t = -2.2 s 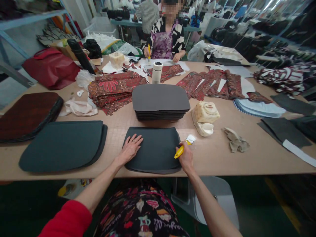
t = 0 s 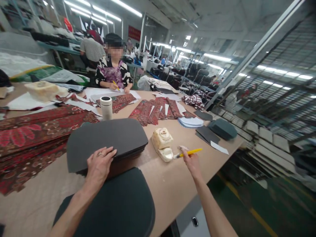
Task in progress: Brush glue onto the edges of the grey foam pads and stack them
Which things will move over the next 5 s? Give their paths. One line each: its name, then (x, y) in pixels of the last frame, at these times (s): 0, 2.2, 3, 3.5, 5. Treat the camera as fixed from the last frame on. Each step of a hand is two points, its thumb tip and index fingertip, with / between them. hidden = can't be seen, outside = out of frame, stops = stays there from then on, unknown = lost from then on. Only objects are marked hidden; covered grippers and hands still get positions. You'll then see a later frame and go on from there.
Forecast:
yellow-handled glue brush: (187, 153) (77, 145) (80, 120) (91, 116) (146, 120)
left hand: (111, 156)/(116, 152) (118, 161)/(120, 155) (112, 158)/(116, 156) (107, 157)/(113, 155) (106, 162)/(115, 154)
right hand: (183, 148)/(183, 158) (60, 155)/(66, 153) (69, 122)/(76, 125) (83, 118)/(86, 118) (142, 119)/(141, 121)

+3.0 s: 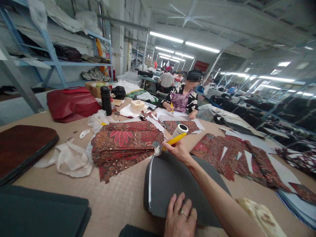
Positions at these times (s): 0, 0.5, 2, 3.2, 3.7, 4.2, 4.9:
yellow-handled glue brush: (170, 143) (178, 141) (246, 178) outside outside outside (188, 233)
left hand: (194, 215)/(195, 211) (193, 213)/(196, 210) (181, 210)/(195, 207) (151, 190)/(158, 174) (154, 190)/(160, 175) (152, 187)/(159, 172) (146, 192)/(159, 176)
right hand: (163, 143)/(164, 145) (172, 141)/(171, 141) (239, 172)/(233, 172) (177, 234)/(173, 222) (217, 236)/(209, 228) outside (174, 226)/(170, 221)

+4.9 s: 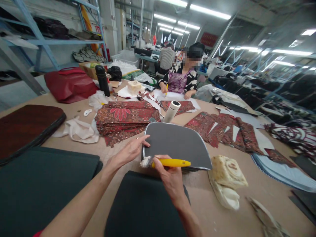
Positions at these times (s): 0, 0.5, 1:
yellow-handled glue brush: (164, 163) (186, 169) hidden
right hand: (155, 158)/(154, 159) (178, 164)/(176, 163) unknown

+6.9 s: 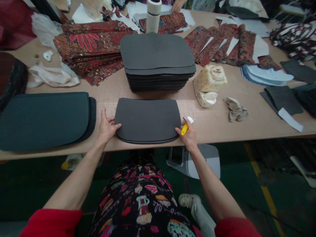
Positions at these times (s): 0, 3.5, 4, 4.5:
yellow-handled glue brush: (187, 126) (179, 125) (179, 124) (178, 127)
grey foam pad: (148, 120) (147, 113) (147, 114) (142, 126)
right hand: (176, 128)/(183, 118) (175, 126)/(173, 121) stops

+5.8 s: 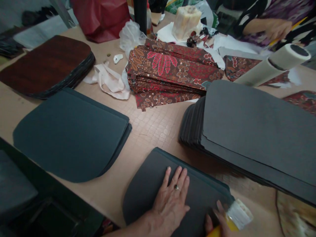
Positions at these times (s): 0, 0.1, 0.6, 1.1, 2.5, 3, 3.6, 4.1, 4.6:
yellow-handled glue brush: (228, 225) (228, 225) (227, 228) (228, 223) (211, 219) (208, 229) outside outside hidden
dark green fabric panel: (71, 135) (71, 135) (71, 135) (71, 135) (72, 133) (76, 130) (152, 155) (172, 166) (167, 160)
left hand: (193, 207)/(189, 178) (182, 199)/(180, 172) (192, 189)/(193, 169) (189, 186)/(186, 164) (84, 161)/(85, 155) (71, 158)/(76, 161) (139, 223)/(154, 200) (158, 203)/(165, 195) (222, 202)/(255, 195)
right hand: (204, 216)/(209, 213) (205, 217)/(210, 213) (208, 218)/(212, 214) (209, 213)/(214, 207) (197, 213)/(201, 204) (189, 226)/(196, 208) outside outside/(238, 223) unknown

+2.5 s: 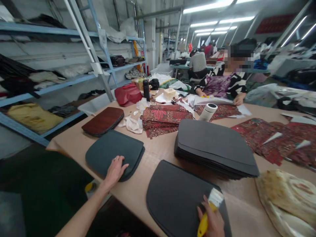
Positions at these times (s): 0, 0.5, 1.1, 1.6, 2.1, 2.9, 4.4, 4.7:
yellow-handled glue brush: (209, 212) (199, 204) (193, 185) (235, 219) outside (256, 137) (190, 126) (188, 129)
dark green fabric panel: (115, 153) (115, 153) (161, 168) (181, 189) (177, 185) stops
grey foam pad: (215, 142) (215, 142) (215, 142) (215, 142) (215, 142) (206, 137) (211, 139) (211, 139)
left hand: (126, 162)/(125, 160) (120, 160)/(121, 163) (155, 177)/(161, 172) (166, 193)/(171, 191) (188, 165)/(196, 157) (196, 115)/(194, 114) (215, 160)/(225, 155) (216, 158)/(224, 154)
right hand: (197, 207)/(201, 203) (186, 202)/(192, 196) (180, 180)/(186, 176) (223, 212)/(223, 206) (314, 190)/(292, 176) (243, 132)/(246, 135) (183, 127)/(183, 127) (182, 129)/(182, 130)

